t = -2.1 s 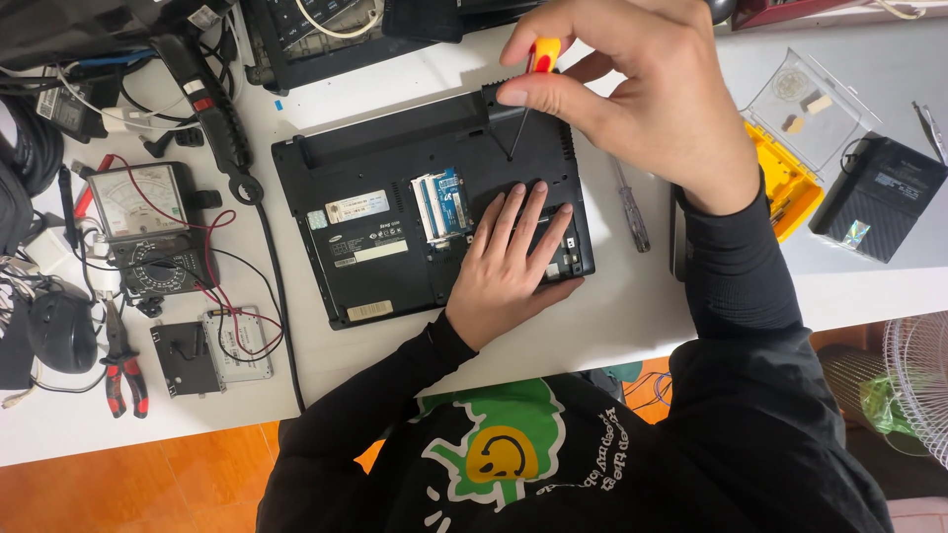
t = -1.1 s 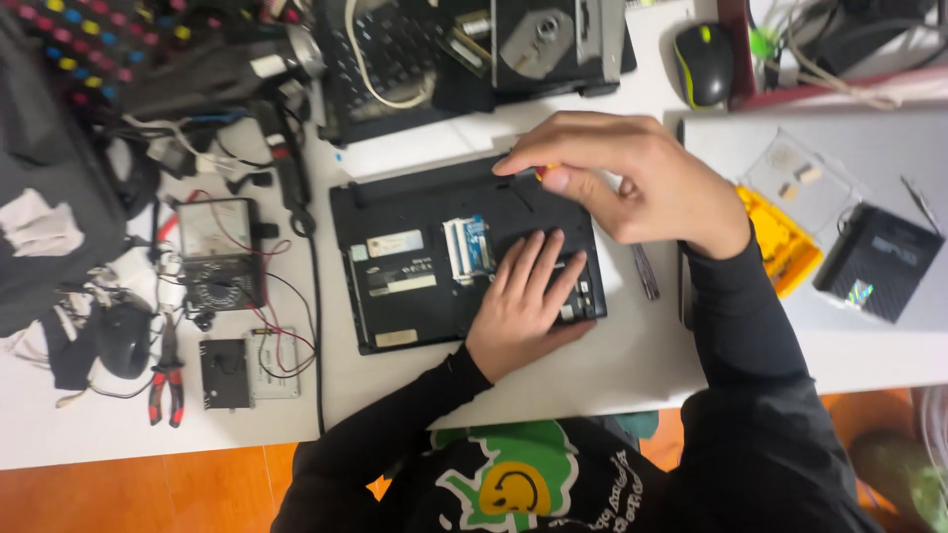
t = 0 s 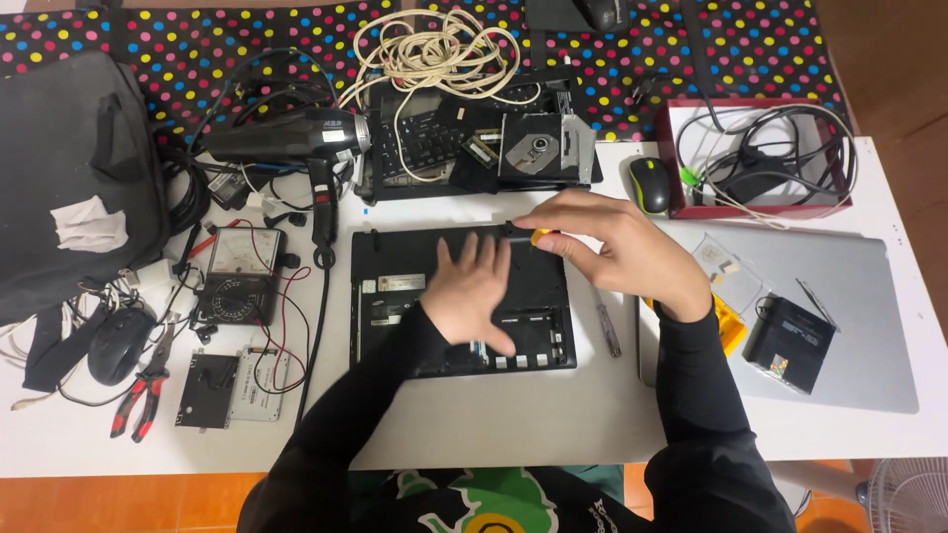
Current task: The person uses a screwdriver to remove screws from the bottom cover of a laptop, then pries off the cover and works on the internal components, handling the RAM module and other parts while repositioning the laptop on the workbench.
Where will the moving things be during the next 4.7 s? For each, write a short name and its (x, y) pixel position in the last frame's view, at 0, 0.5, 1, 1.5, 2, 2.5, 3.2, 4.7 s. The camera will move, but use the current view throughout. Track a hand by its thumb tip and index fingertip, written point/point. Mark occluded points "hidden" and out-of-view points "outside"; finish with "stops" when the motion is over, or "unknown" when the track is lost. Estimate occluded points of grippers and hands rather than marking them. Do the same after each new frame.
yellow and red screwdriver: (538, 237) (521, 234) (512, 231) (510, 224) (531, 215) (519, 220) stops
left hand: (506, 346)/(499, 235) (490, 323)/(509, 268) (489, 297)/(496, 257) (467, 279)/(478, 246) (494, 261)/(498, 227) (505, 258)/(505, 229) (505, 260)/(500, 233) (503, 255)/(509, 209)
right hand: (541, 245)/(522, 220) (532, 237)/(514, 209) (529, 236)/(512, 212) (518, 238)/(512, 209) (523, 223)/(519, 200) (512, 232)/(501, 206) (512, 238)/(498, 209) (524, 228)/(506, 200)

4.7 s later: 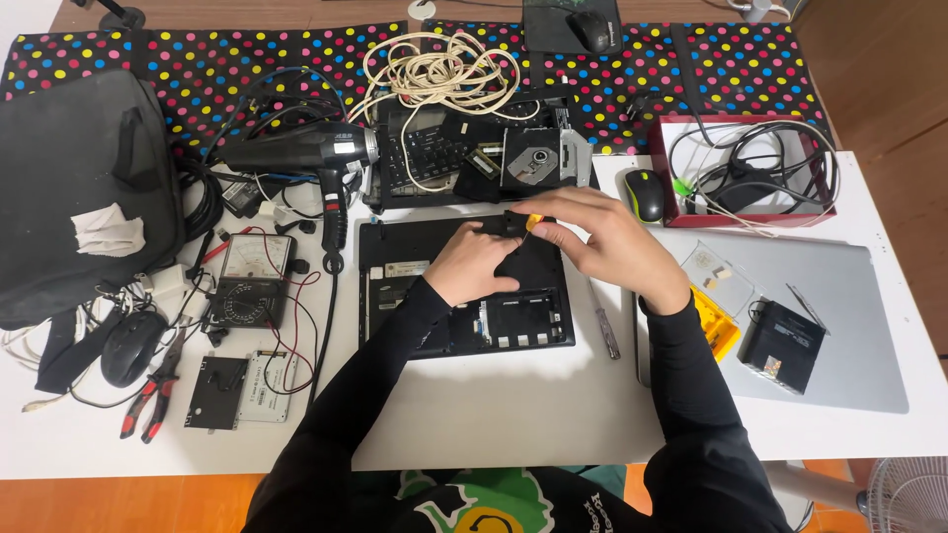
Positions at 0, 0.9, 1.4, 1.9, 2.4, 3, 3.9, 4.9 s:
left hand: (514, 282)/(519, 239) (514, 306)/(516, 247) (513, 304)/(513, 249) (504, 294)/(512, 244) (503, 295)/(512, 245) (502, 296)/(509, 248) (501, 298)/(509, 242) (494, 300)/(504, 218)
right hand: (536, 233)/(518, 206) (531, 239)/(515, 210) (533, 238)/(513, 216) (523, 225)/(512, 201) (524, 231)/(505, 203) (515, 239)/(501, 212) (527, 227)/(511, 193) (517, 224)/(514, 196)

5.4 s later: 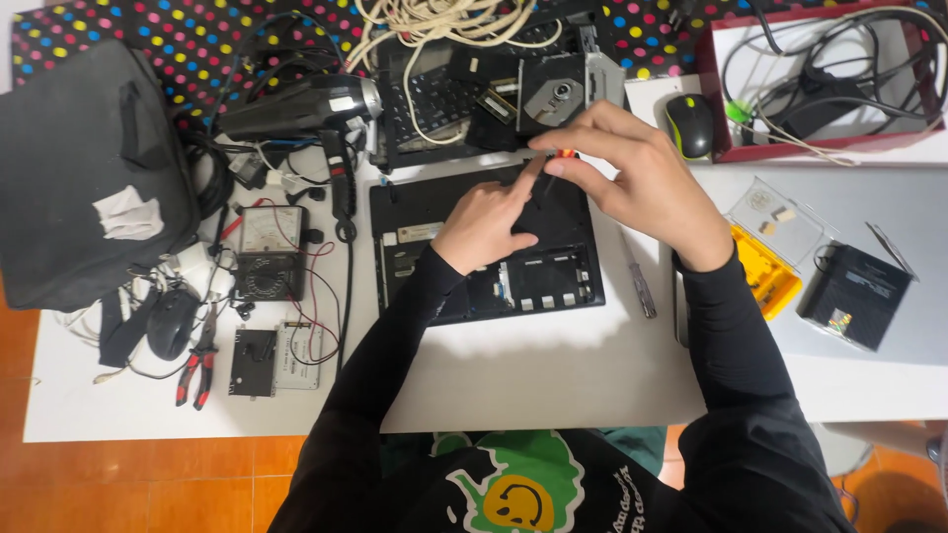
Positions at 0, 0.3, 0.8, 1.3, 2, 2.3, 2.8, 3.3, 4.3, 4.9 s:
left hand: (531, 240)/(537, 149) (529, 242)/(539, 153) (528, 245)/(535, 159) (530, 244)/(527, 191) (529, 244)/(530, 191) (530, 244)/(528, 192) (530, 246)/(528, 192) (529, 246)/(526, 189) (679, 216)/(673, 209) (667, 218)/(673, 194)
right hand: (547, 176)/(534, 139) (557, 166)/(536, 126) (546, 169)/(540, 139) (550, 160)/(542, 121) (538, 169)/(531, 145) (540, 171)/(527, 138) (551, 157)/(541, 143) (566, 146)/(556, 131) unknown

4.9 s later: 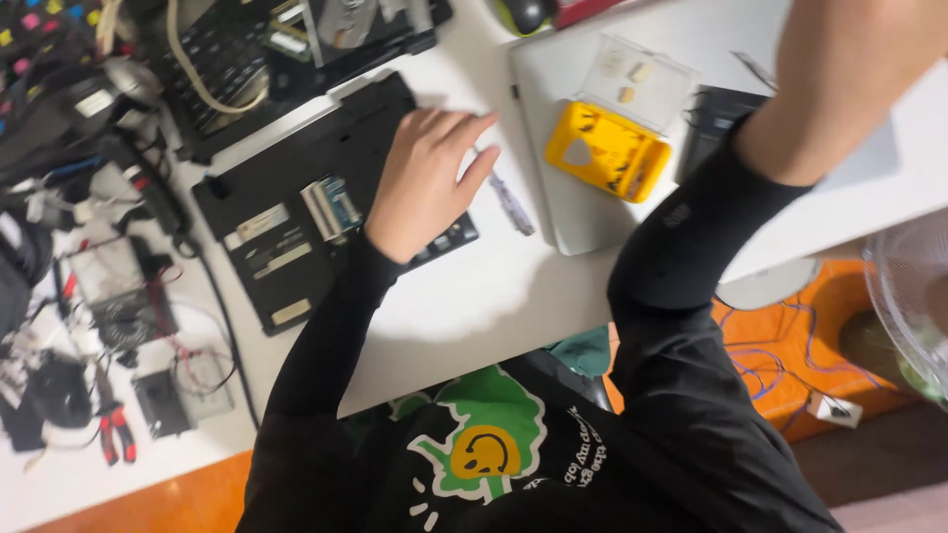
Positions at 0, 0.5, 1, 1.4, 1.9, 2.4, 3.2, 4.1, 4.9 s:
yellow and red screwdriver: hidden (428, 66) (398, 102) (393, 106) (398, 115) (394, 120) (356, 152) (371, 160) (357, 161)
left hand: (494, 149)/(494, 117) (484, 257)/(438, 195) (440, 234)/(434, 193) (441, 236)/(435, 191) (447, 235)/(440, 198) (446, 231)/(439, 195) (460, 226)/(446, 192) (491, 230)/(467, 194) (493, 240)/(462, 190)
right hand: (765, 7)/(783, 3) (441, 46)/(473, 15) (392, 96)/(394, 68) (390, 104)/(391, 71) (391, 120)/(399, 80) (388, 134)/(385, 89) (363, 156)/(331, 142) (380, 164)/(339, 137) (375, 177)/(321, 141)

